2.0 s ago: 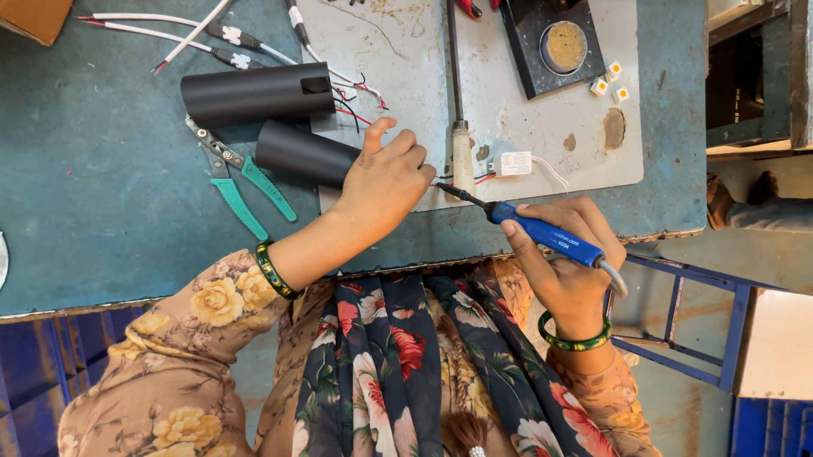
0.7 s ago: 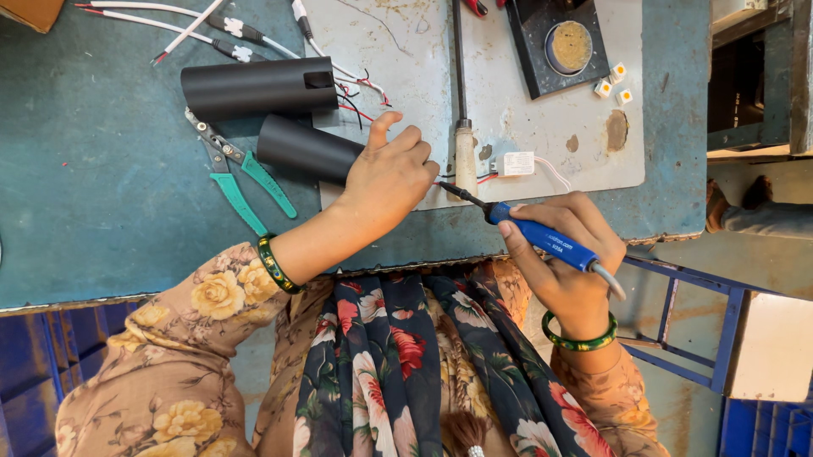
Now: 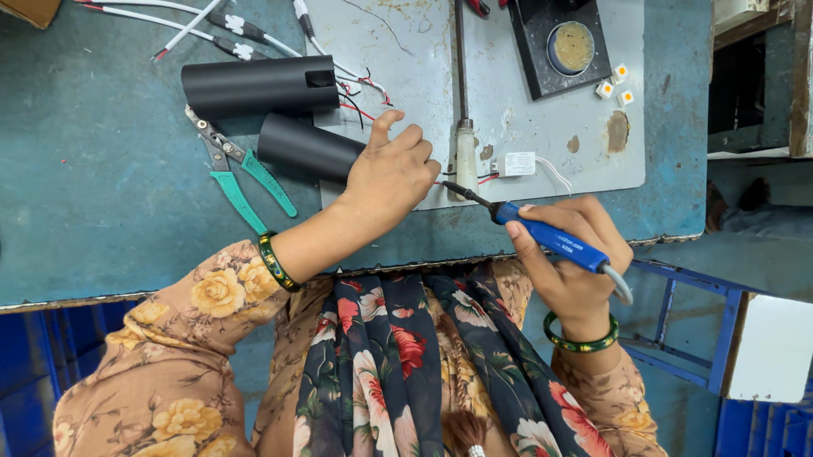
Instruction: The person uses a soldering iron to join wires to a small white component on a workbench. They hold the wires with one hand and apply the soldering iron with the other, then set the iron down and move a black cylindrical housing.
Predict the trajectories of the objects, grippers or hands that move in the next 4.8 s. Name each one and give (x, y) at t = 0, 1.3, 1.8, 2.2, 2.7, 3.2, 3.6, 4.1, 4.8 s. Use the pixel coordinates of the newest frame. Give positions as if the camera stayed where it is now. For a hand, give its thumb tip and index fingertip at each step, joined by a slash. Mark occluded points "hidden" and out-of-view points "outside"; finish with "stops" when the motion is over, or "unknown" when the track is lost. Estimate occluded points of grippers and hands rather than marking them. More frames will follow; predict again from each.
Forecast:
blue soldering iron: (530, 227) (519, 234) (536, 222) (525, 218) (516, 217) (519, 214) (506, 220) (517, 215) (600, 208)
right hand: (511, 223)/(527, 209) (504, 232)/(512, 218) (525, 213)/(540, 204) (513, 211)/(530, 200) (504, 214)/(514, 198) (510, 204)/(526, 194) (497, 213)/(511, 203) (510, 204)/(522, 194) (609, 198)/(623, 205)

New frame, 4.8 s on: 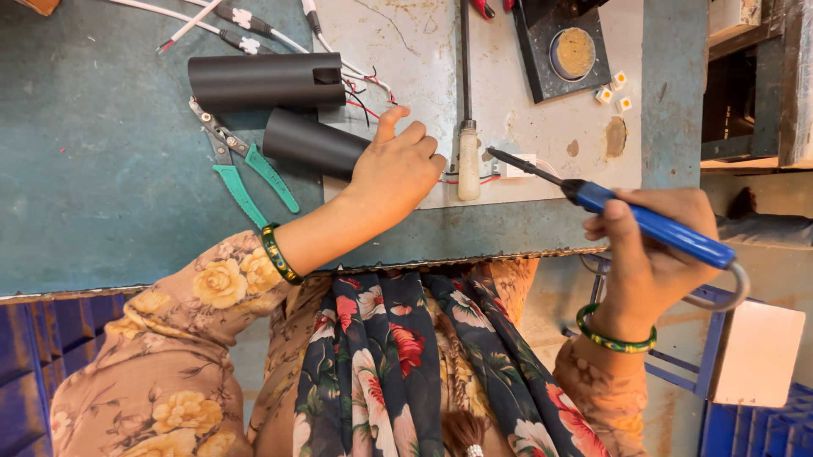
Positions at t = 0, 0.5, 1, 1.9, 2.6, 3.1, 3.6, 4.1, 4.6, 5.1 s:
blue soldering iron: (612, 206) (737, 198) (806, 83) outside stops
black cylindrical housing: (329, 147) (340, 154) (349, 130) (350, 135) (358, 171) (424, 158) (441, 173) (460, 167) (483, 213) (472, 186)
small white component with wires: (518, 166) (518, 166) (518, 166) (518, 166) (508, 232) (525, 191) (513, 187) (488, 191) (493, 201) hidden
left hand: (420, 170)/(428, 169) (403, 194)/(394, 128) (406, 179)/(396, 114) (407, 183)/(396, 120) (382, 222)/(388, 156) (433, 195)/(435, 123) (450, 216)/(450, 141) (462, 221)/(466, 139) (474, 254)/(501, 176) (476, 234)/(494, 149)
right hand: (615, 199)/(628, 206) (755, 207)/(757, 199) (789, 94)/(792, 81) (628, 39)/(644, 10) (513, 244)/(494, 216) (559, 180)/(519, 163) (550, 171)/(509, 157) (510, 188)/(496, 169) (494, 217)/(506, 176) (531, 229)/(549, 218)

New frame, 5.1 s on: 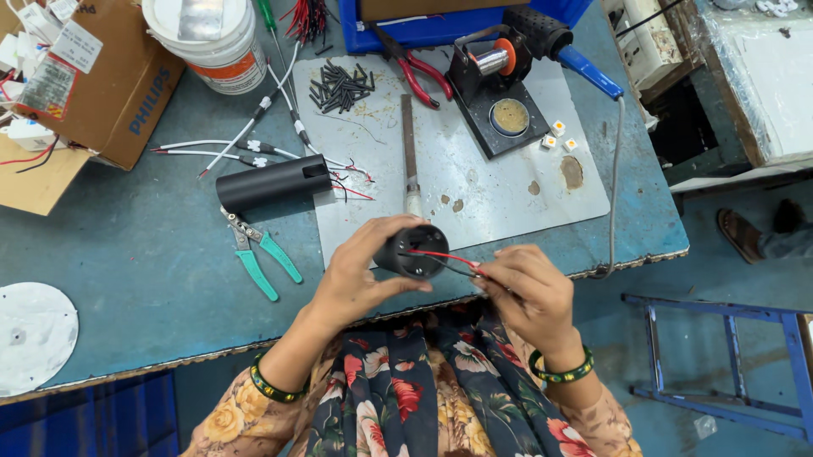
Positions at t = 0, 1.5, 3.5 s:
black cylindrical housing: (410, 251) (37, 181) hidden
left hand: (426, 290)/(417, 221) (59, 198)/outside outside
right hand: (476, 280)/(483, 268) (444, 229)/(441, 218) (438, 207)/(438, 198)

